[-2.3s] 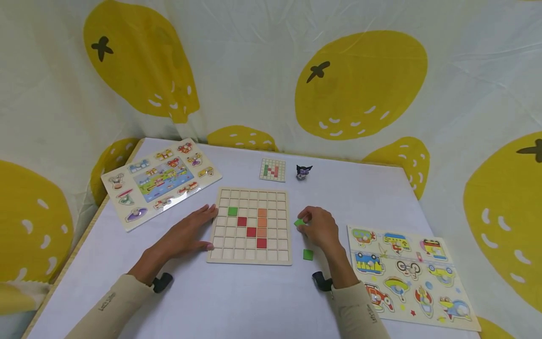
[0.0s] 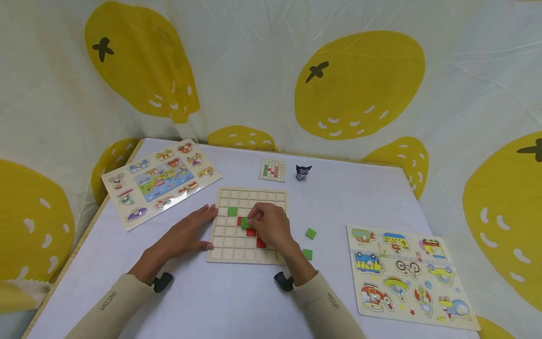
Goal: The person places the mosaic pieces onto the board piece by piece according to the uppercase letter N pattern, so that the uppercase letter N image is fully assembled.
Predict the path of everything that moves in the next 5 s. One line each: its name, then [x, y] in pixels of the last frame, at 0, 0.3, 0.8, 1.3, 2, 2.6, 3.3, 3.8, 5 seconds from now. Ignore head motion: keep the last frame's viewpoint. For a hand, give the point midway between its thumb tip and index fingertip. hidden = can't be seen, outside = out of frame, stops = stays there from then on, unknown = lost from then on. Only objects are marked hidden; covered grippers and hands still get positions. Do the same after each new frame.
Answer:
green square mosaic tile: [246, 223] [241, 223] [234, 221] stops
green square mosaic tile: [311, 234] [311, 234] [311, 234] [311, 234] [311, 234] [311, 234] [311, 233] [311, 233] [296, 232]
right hand: [253, 221] [247, 222] [241, 219] [238, 219] [239, 220] [260, 220] [306, 226] [318, 234] [303, 231]

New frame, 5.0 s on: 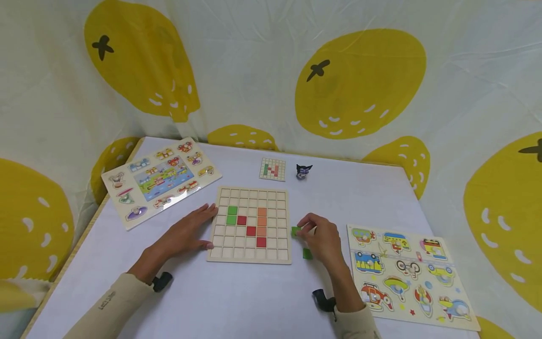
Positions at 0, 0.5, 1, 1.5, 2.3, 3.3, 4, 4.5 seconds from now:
green square mosaic tile: [296, 232] [275, 232] [254, 232] [235, 231] [229, 230] stops
right hand: [303, 231] [283, 232] [260, 231] [242, 229] [236, 229] [267, 234] [304, 246] [309, 252]

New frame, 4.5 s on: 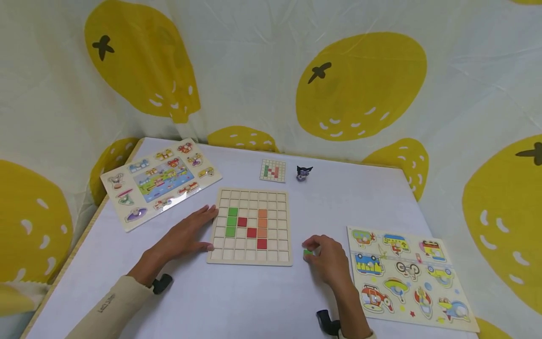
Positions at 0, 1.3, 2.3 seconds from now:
green square mosaic tile: [307, 253] [284, 244] [233, 242]
right hand: [310, 253] [291, 243] [241, 242]

